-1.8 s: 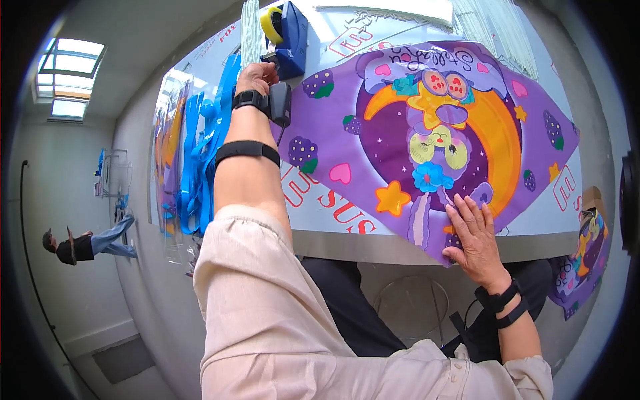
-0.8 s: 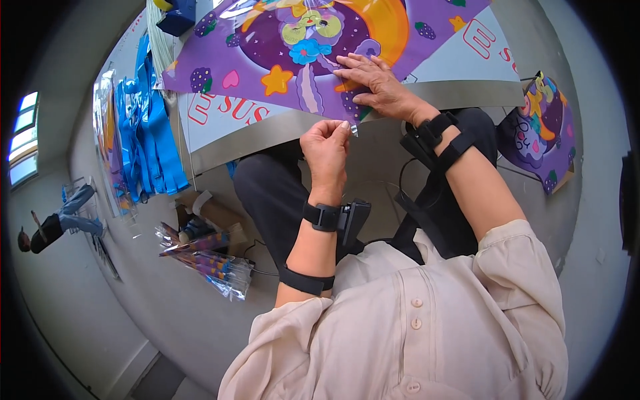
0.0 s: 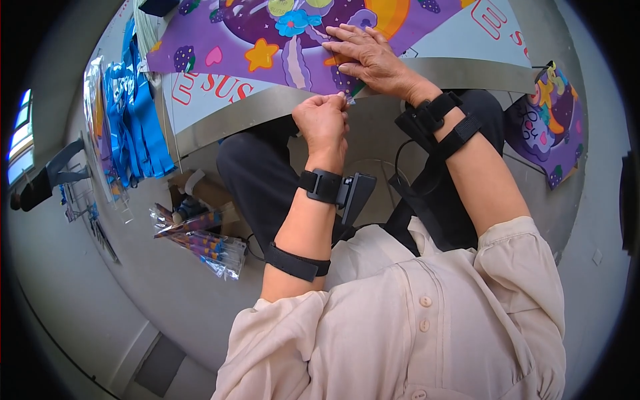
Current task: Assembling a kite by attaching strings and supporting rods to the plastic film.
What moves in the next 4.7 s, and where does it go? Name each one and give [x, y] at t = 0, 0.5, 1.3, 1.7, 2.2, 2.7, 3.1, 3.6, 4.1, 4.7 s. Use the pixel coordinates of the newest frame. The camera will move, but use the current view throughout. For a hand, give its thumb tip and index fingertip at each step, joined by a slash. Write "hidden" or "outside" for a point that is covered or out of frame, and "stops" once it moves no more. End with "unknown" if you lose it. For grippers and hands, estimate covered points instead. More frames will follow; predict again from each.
purple cartoon kite sheet: [300, 28] [300, 28] [300, 28] [307, 31] [301, 30] [295, 146] outside outside outside outside
piece of clear tape: [349, 100] [350, 99] [346, 100] [353, 112] [343, 116] [185, 157] hidden hidden hidden hidden
left hand: [343, 95]/[343, 99] [343, 97]/[341, 99] [346, 99]/[335, 105] [354, 114]/[339, 112] [334, 121]/[322, 112] [223, 231]/[161, 215] unknown
right hand: [339, 66]/[323, 46] [335, 84]/[323, 47] unknown

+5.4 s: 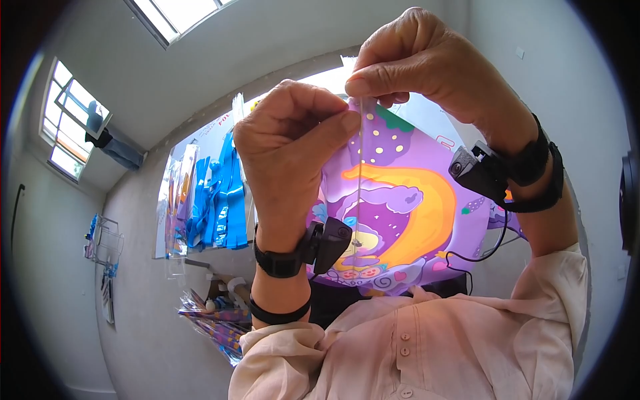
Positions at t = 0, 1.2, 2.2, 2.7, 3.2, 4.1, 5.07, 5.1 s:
purple cartoon kite sheet: [380, 205] [379, 205] [378, 216] [381, 218] [374, 219] [370, 206] stops
piece of clear tape: [353, 80] [352, 104] [356, 121] [359, 126] [352, 135] hidden hidden hidden
left hand: [354, 116]/[341, 103] [334, 106]/[332, 100] [343, 124]/[344, 113] [349, 131]/[350, 119] [341, 139]/[330, 117] [332, 130]/[329, 124] [305, 173]/[303, 177] [304, 175]/[303, 180]
right hand: [351, 87]/[360, 94] [360, 101]/[353, 102] [364, 121]/[359, 116] [365, 128]/[371, 128] [355, 149]/[355, 141] [381, 148]/[379, 146] [416, 142]/[423, 141] [419, 147]/[424, 146]

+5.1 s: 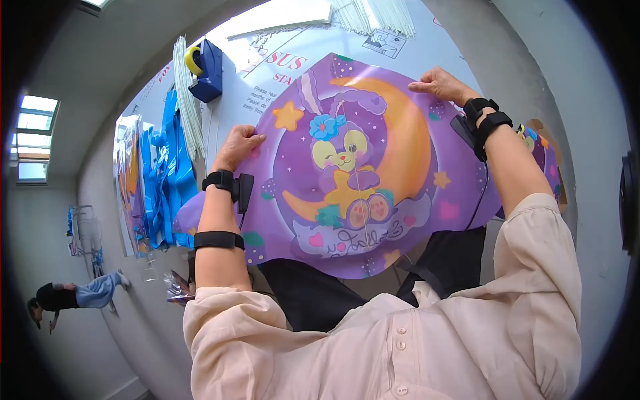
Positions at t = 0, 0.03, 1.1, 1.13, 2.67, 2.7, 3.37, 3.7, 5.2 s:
purple cartoon kite sheet: [350, 170] [348, 169] [354, 136] [354, 139] [322, 161] stops
thin white kite rod: hidden hidden hidden hidden hidden hidden [412, 88] [319, 118] [296, 191]
thin white kite rod: hidden hidden hidden hidden hidden hidden [415, 93] [335, 122] [289, 149]
left hand: [266, 134]/[265, 139] [266, 136]/[265, 141] [315, 188]/[305, 151] [310, 191]/[302, 154] [349, 203]/[329, 155] [349, 203]/[329, 155] [339, 182]/[321, 145] [333, 145]/[343, 145] [291, 163]/[297, 164]
right hand: [415, 90]/[424, 88] [419, 97]/[425, 95] [399, 160]/[403, 120] [396, 166]/[401, 126] [409, 37]/[419, 37] [408, 36]/[418, 36] [409, 148]/[414, 158] [353, 216]/[361, 221] [337, 101]/[342, 102]

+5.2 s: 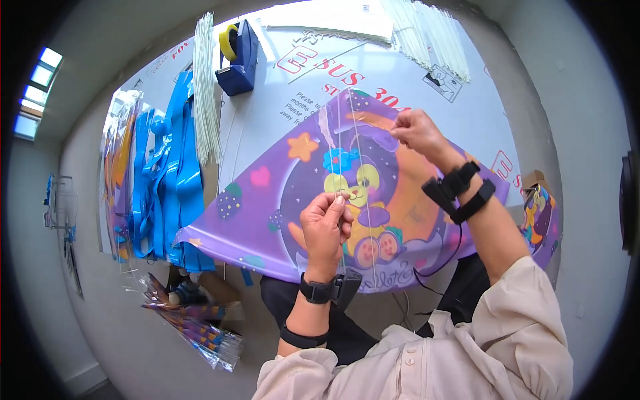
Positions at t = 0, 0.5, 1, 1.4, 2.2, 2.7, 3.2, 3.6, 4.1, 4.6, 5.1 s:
thin white kite rod: [342, 230] [415, 267] [419, 291] [435, 280] [402, 310] [402, 310] [401, 312] [395, 313] [403, 318] [430, 285] [308, 225]
thin white kite rod: [340, 180] [389, 259] [413, 249] [448, 238] [441, 251] [439, 251] [439, 253] [448, 259] [438, 261] [423, 237] [328, 165]
small white plastic connector: hidden [459, 190] [460, 216] [467, 232] [462, 234] [462, 231] [463, 236] [462, 238] [462, 248] [430, 273] hidden
left hand: [341, 197]/[346, 198] [378, 313]/[376, 317] [403, 295]/[402, 300] [441, 270]/[438, 276] [432, 270]/[429, 276] [432, 269]/[428, 275] [429, 271]/[425, 277] [426, 278]/[429, 278] [428, 282]/[427, 287] [429, 270]/[426, 274] [331, 185]/[328, 197]
right hand: [393, 134]/[397, 136] [466, 188]/[462, 191] [469, 212]/[467, 215] [476, 230]/[470, 233] [467, 240]/[462, 231] [469, 238]/[464, 228] [465, 241]/[467, 233] [467, 241]/[464, 233] [470, 251]/[464, 242] [436, 273]/[434, 268] [333, 82]/[338, 85]

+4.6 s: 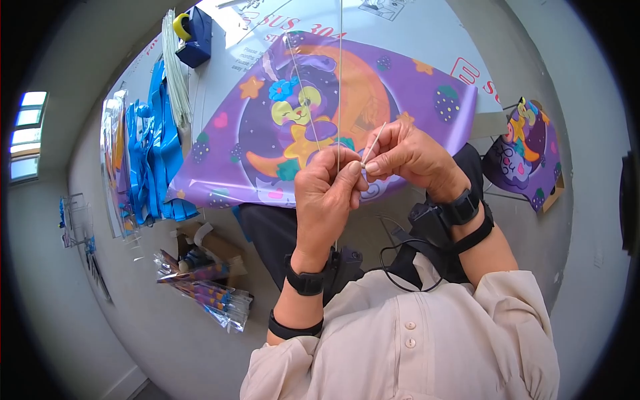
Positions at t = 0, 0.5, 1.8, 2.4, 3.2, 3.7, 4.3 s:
thin white kite rod: [358, 175] [265, 165] [218, 114] stops
thin white kite rod: [339, 125] [265, 95] [292, 160] [293, 259] [288, 261] [280, 263] [280, 266]
small white plastic connector: hidden hidden [369, 56] [385, 159] [376, 169] [372, 172] [379, 173]
left hand: [358, 162]/[356, 167] [270, 111]/[268, 121] [285, 181]/[276, 174] [343, 205]/[342, 199] [347, 199]/[343, 177] [340, 198]/[342, 190] [352, 208]/[352, 191]
right hand: [370, 165]/[368, 162] [270, 32]/[276, 33] [396, 47]/[382, 53] [400, 154]/[390, 149] [390, 169]/[391, 172] [383, 178]/[377, 164] [389, 174]/[385, 166]

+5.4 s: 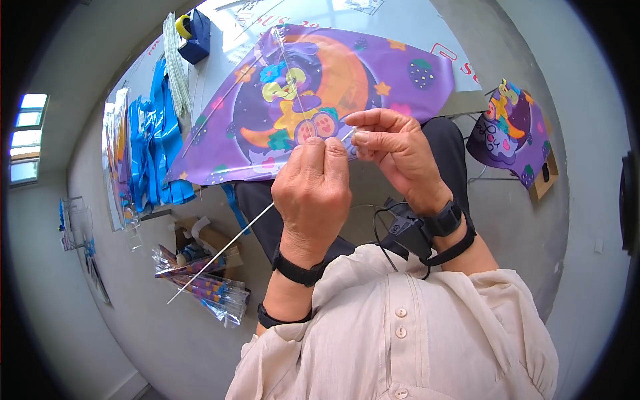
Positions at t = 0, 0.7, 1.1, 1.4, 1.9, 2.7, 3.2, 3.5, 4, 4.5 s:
purple cartoon kite sheet: [298, 102] [298, 102] [298, 102] [298, 102] [298, 102] [359, 79] [364, 71] stops
thin white kite rod: [262, 214] [288, 207] [319, 175] [357, 158] [391, 93] [360, 55] [398, 54] [407, 57] [392, 50] [389, 47]
small white plastic connector: [354, 130] [372, 139] [396, 136] [399, 127] [406, 89] hidden hidden [413, 58] [403, 53] [398, 49]
left hand: [332, 161]/[332, 142] [353, 158]/[354, 154] [375, 144]/[384, 142] [395, 133]/[386, 117] [365, 99]/[366, 97] [354, 53]/[356, 52] [387, 50]/[388, 48] [397, 57]/[398, 54] [374, 45]/[375, 44] [377, 43]/[378, 43]
right hand: [360, 132]/[352, 121] [377, 141]/[378, 141] [403, 136]/[405, 137] [403, 129]/[404, 130] [409, 90]/[409, 93] [478, 80]/[469, 71] [458, 73]/[454, 70] [418, 58]/[417, 60] [404, 53]/[401, 54] [398, 48]/[391, 52]

